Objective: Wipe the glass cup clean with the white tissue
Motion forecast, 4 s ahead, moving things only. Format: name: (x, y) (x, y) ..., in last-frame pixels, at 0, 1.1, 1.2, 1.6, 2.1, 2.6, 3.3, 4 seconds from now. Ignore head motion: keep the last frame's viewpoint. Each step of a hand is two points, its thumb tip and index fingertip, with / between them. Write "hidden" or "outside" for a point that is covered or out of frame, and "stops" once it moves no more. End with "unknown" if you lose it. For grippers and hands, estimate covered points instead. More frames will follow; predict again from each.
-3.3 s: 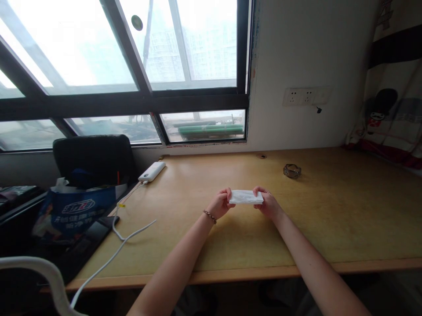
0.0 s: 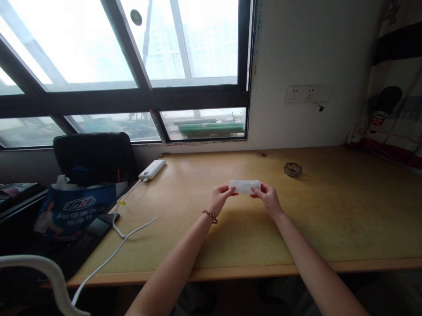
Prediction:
white tissue: (245, 186) (244, 191) (244, 191) (247, 191) (251, 196) (250, 204) (241, 189) (251, 186)
left hand: (235, 188)/(237, 188) (235, 189)/(236, 192) (236, 189)/(235, 192) (241, 194)/(233, 176) (248, 209)/(250, 209) (247, 213)/(250, 212) (246, 204)/(250, 198) (244, 209)/(250, 206)
right hand: (254, 189)/(252, 186) (255, 188)/(255, 189) (255, 188)/(256, 188) (259, 186)/(261, 181) (260, 184)/(262, 180) (255, 188)/(257, 182) (256, 186)/(242, 192) (267, 179)/(258, 175)

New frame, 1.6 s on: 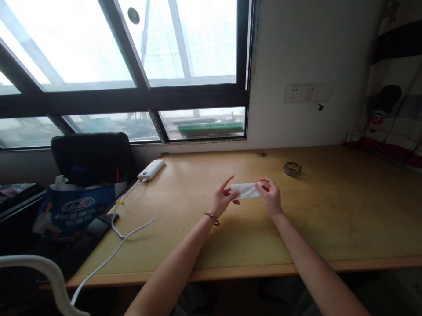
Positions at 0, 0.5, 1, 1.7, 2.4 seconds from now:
white tissue: (246, 190) (250, 196) (249, 204) (240, 189) (250, 185)
left hand: (240, 194)/(232, 176) (248, 209)/(250, 209) (246, 212)/(249, 212) (245, 204)/(249, 198) (244, 209)/(249, 206)
right hand: (258, 185)/(260, 180) (259, 184)/(261, 180) (254, 187)/(256, 182) (256, 185)/(241, 192) (266, 178)/(258, 175)

